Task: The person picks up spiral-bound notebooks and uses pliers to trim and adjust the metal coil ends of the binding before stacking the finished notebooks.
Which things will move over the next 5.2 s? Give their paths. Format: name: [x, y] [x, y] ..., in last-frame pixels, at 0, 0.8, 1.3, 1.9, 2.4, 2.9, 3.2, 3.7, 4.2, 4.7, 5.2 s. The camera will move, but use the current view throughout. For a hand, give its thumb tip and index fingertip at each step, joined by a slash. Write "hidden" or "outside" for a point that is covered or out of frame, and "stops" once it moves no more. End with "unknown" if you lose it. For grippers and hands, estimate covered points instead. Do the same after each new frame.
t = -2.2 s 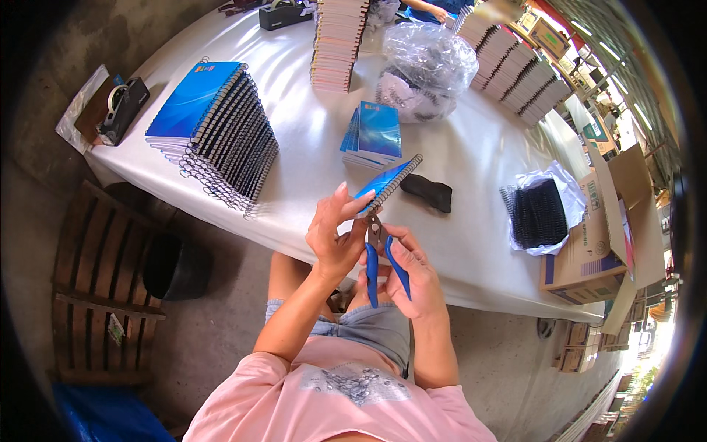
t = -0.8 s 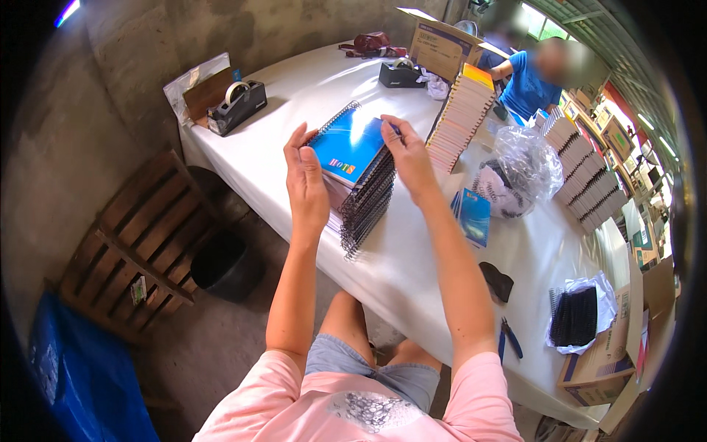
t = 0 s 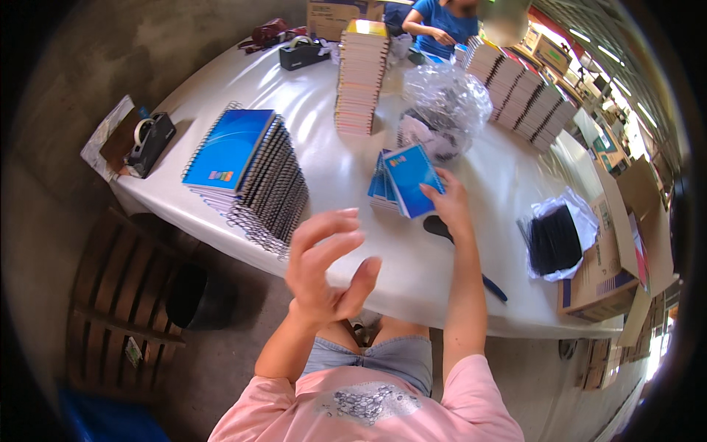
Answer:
black rubber pad: [437, 227] [437, 227] [437, 227] [437, 227] [437, 227] [437, 227] [446, 230] [431, 252] [440, 255] [451, 240] [425, 249]
blue notebook: [413, 180] [397, 250] [393, 249] [392, 253] [396, 251] [396, 255] [399, 257] [398, 259] [402, 258] [407, 250] [397, 246]
black spiral coil: hidden hidden [525, 233] [448, 245] [437, 261] [441, 264] [446, 283] [445, 286] [442, 279] [436, 263] [429, 264]
left hand: [371, 254]/[349, 231] [420, 263]/[409, 239] [416, 259]/[397, 243] [418, 262]/[399, 246] [421, 265]/[403, 234] [422, 270]/[401, 236] [418, 269]/[398, 243] [420, 273]/[390, 249] [420, 272]/[392, 248] [420, 262]/[394, 235] [416, 262]/[384, 220]
right hand: [420, 183]/[430, 173] [464, 248]/[475, 223] [532, 236]/[530, 228] [462, 254]/[457, 235] [440, 259]/[430, 254] [443, 260]/[437, 244] [458, 241]/[452, 221] [434, 266]/[427, 256] [442, 261]/[431, 248] [440, 249]/[431, 235] [426, 244]/[417, 230]

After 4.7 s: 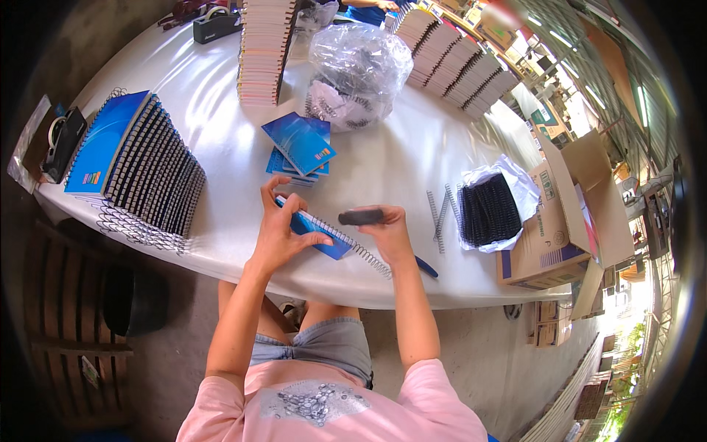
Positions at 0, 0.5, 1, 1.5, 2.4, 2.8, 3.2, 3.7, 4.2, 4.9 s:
blue-handled pliers: [425, 266] [425, 266] [425, 266] [425, 266] [315, 272] [354, 264] [398, 279] stops
black rubber pad: [362, 217] [328, 232] [306, 205] [391, 210] stops
blue notebook: [315, 230] [304, 227] [319, 236] [314, 231] [313, 209] [312, 230] [314, 226] [187, 59] [109, 144] [111, 139]
black spiral coil: [349, 242] [341, 243] [326, 236] [320, 217] [319, 209] [313, 213] [312, 201] [168, 82] [134, 149] [137, 142]
left hand: [331, 243]/[299, 214] [326, 243]/[286, 199] [322, 245]/[288, 199] [294, 222]/[278, 196] [303, 235]/[299, 220] [291, 222]/[271, 201] [250, 222]/[240, 201] [59, 191]/[56, 168] [67, 184]/[86, 148] [59, 183]/[77, 152]
right hand: [354, 226]/[343, 211] [336, 221]/[324, 208] [324, 210]/[309, 198] [399, 252]/[415, 225] [321, 273]/[320, 247] [355, 269]/[354, 245] [350, 245]/[368, 211] outside [164, 68]/[157, 54] [161, 72]/[166, 72]

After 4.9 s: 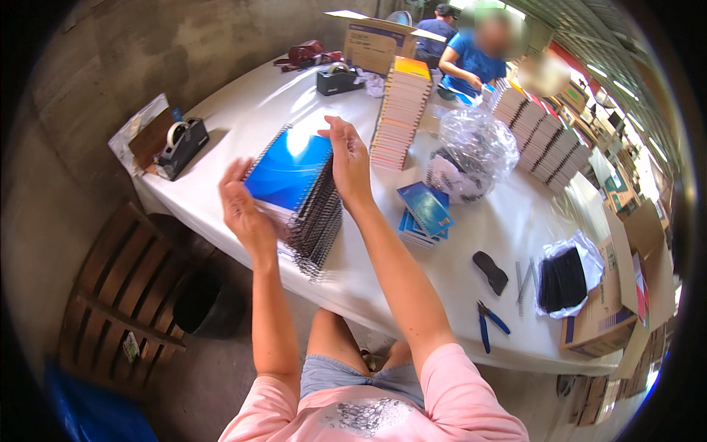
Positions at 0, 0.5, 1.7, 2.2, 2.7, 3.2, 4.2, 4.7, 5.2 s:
black rubber pad: [490, 273] [490, 273] [490, 273] [490, 273] [490, 273] [490, 273] [444, 299] [440, 291] [436, 273]
blue notebook: [425, 208] [441, 215] [411, 285] [408, 285] [408, 285] [412, 288] [415, 297] stops
black spiral coil: hidden [541, 277] [533, 269] [463, 294] [456, 304] [463, 317] [461, 321] [449, 313] [434, 301]
left hand: [221, 185]/[237, 164] [359, 314]/[333, 275] [432, 296]/[416, 279] [431, 298]/[418, 280] [435, 303]/[419, 282] [433, 305]/[419, 282] [434, 309]/[409, 286] [430, 310]/[411, 284] [428, 307]/[397, 264]
right hand: [334, 124]/[329, 122] [454, 219]/[461, 227] [527, 269]/[527, 253] [449, 294]/[450, 283] [445, 307]/[447, 291] [456, 300]/[451, 293] [457, 288]/[448, 282] [453, 290]/[446, 279] [441, 276]/[433, 266]

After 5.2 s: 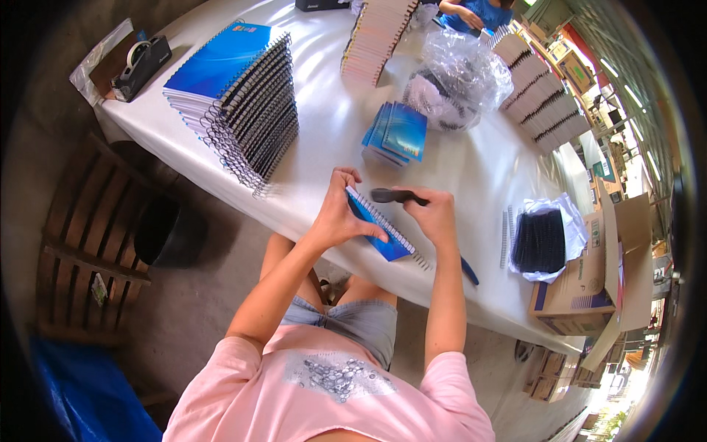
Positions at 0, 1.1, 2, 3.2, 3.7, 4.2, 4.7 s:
blue-handled pliers: [468, 271] [440, 261] [438, 252] [462, 270] stops
black rubber pad: [398, 197] [443, 198] stops
blue notebook: [377, 227] [386, 203] [376, 182] [232, 58] [219, 59] stops
blue notebook: [405, 131] [405, 131] [405, 131] [405, 131] [405, 131] [422, 120] [382, 176]
black spiral coil: [389, 227] [393, 195] [384, 161] [210, 42] [194, 50] stops
left hand: [387, 237]/[354, 183] [375, 203]/[360, 198] [356, 178]/[327, 163] [190, 83]/[190, 67] [138, 115]/[128, 90] [302, 162]/[268, 113] [360, 170]/[377, 163]
right hand: [405, 203]/[396, 190] [428, 265]/[439, 245] [428, 259]/[440, 241] [269, 27]/[269, 25] [330, 31]/[342, 20] [419, 136]/[433, 138] [470, 207]/[491, 194]

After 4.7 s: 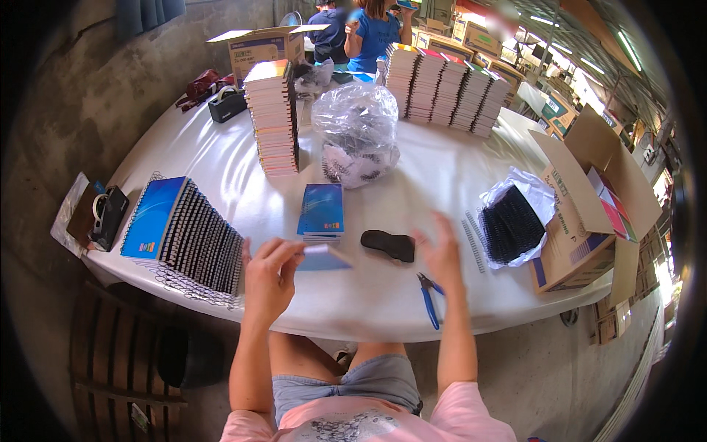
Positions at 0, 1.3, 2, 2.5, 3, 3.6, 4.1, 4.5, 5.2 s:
blue-handled pliers: [430, 295] [430, 295] [430, 295] [430, 295] [430, 295] [430, 295] [430, 295] [430, 295] [410, 297]
black rubber pad: [388, 245] [388, 245] [388, 245] [387, 226] [365, 266] [363, 274] [340, 260] [336, 261] [414, 246]
blue notebook: [313, 257] [319, 287] [327, 288] [325, 287] [329, 287] [330, 287] [334, 291] [337, 291] [330, 284]
black spiral coil: [473, 245] [365, 280] [361, 289] [376, 298] [381, 300] [361, 298] [342, 288] [341, 287] [335, 271]
left hand: [297, 259]/[307, 248] [348, 290]/[328, 281] [356, 293]/[331, 273] [357, 295]/[329, 278] [356, 298]/[329, 278] [354, 293]/[323, 267] [349, 294]/[305, 262] [345, 291]/[303, 265] [325, 281]/[287, 264]
right hand: [418, 239]/[434, 216] [363, 282]/[356, 271] [369, 285]/[364, 274] [404, 234]/[395, 222] [379, 276]/[363, 271] [371, 269]/[360, 264] [352, 260]/[341, 254] [350, 259]/[338, 253] [415, 301]/[424, 279]

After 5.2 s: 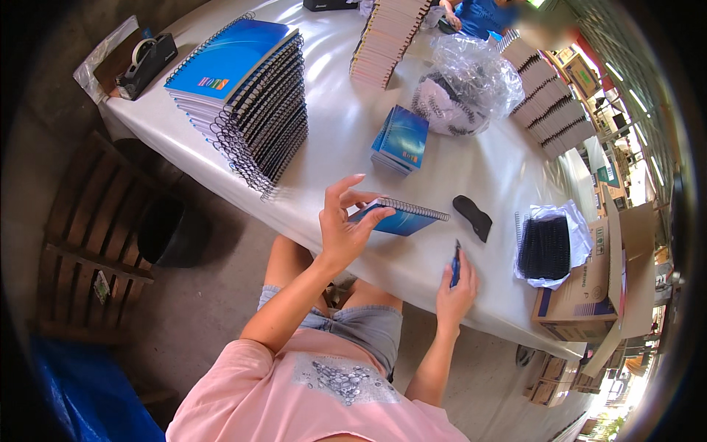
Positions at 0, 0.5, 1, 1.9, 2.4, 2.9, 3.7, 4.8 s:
blue-handled pliers: [455, 265] [403, 258] [453, 262] [466, 267] stops
blue notebook: [398, 218] [393, 197] [393, 196] [422, 1] [231, 52] [227, 56] [238, 48] [238, 48]
blue notebook: [402, 136] [402, 136] [402, 136] [402, 136] [402, 136] [402, 136] [414, 139] [378, 211]
black spiral coil: [412, 208] [410, 193] [402, 182] [328, 112] [264, 62] [262, 60] [270, 58] [270, 58]
black spiral coil: hidden hidden hidden hidden hidden hidden [542, 243] [509, 220]
left hand: [385, 212]/[358, 176] [384, 215]/[358, 191] [370, 198]/[332, 172] [152, 113]/[135, 92] [224, 104]/[184, 66] [198, 93]/[185, 63] [380, 195]/[373, 160] [400, 228]/[387, 206]
right hand: [446, 270]/[464, 254] [392, 258]/[403, 231] [438, 266]/[445, 243] outside outside [320, 4]/[291, 18] [418, 151]/[428, 154] [504, 236]/[517, 230]

